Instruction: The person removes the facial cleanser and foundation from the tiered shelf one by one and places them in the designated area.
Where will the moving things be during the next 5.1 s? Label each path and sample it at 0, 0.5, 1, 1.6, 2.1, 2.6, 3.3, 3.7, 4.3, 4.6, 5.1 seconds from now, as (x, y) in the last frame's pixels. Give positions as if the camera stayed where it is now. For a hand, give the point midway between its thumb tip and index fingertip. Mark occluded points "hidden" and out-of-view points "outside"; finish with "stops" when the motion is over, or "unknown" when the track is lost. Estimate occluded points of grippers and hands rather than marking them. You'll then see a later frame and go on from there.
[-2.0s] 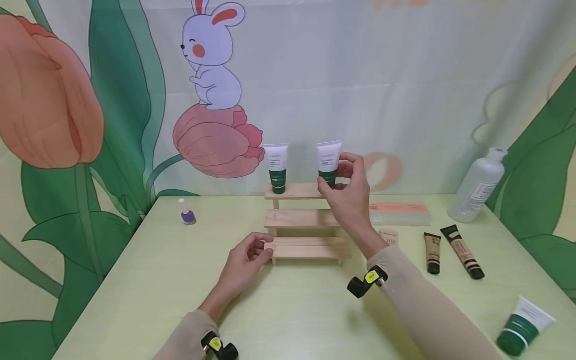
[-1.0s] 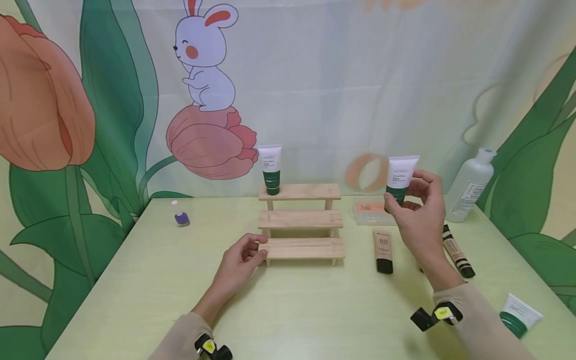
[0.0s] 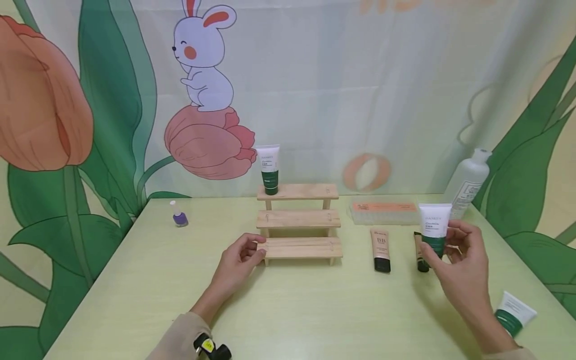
white and green facial cleanser tube: (434, 231) (447, 265) (460, 288) (453, 289) (439, 290) (433, 296) (424, 287) stops
right hand: (422, 229) (434, 257) (443, 274) (438, 276) (426, 280) (426, 280) (435, 263) (426, 244) (394, 216) (372, 204) (328, 188)

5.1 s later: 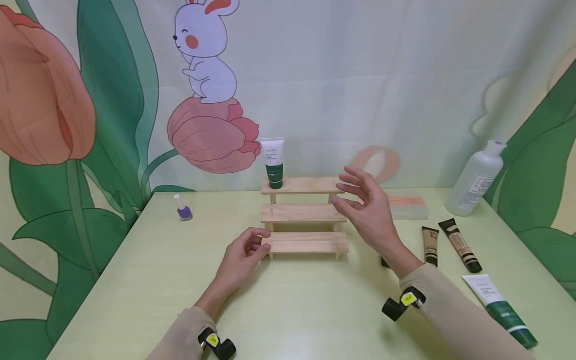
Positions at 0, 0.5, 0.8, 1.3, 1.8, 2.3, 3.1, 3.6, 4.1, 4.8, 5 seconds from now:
white and green facial cleanser tube: (274, 163) (274, 163) (274, 163) (274, 162) (276, 163) (286, 166) (313, 169) (370, 169) (403, 176) (423, 190) (426, 201)
right hand: (335, 183) (303, 169) (290, 164) (277, 161) (277, 163) (285, 165) (312, 169) (363, 169) (393, 176) (411, 188) (414, 197)

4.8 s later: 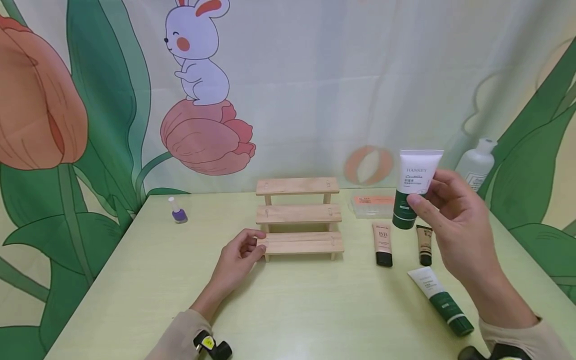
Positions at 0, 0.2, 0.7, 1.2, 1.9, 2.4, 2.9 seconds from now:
white and green facial cleanser tube: (414, 188) (417, 200) (412, 243) (411, 277) (392, 302) (399, 304) (399, 304)
right hand: (403, 187) (406, 196) (400, 232) (398, 257) (379, 277) (389, 267) (407, 259)

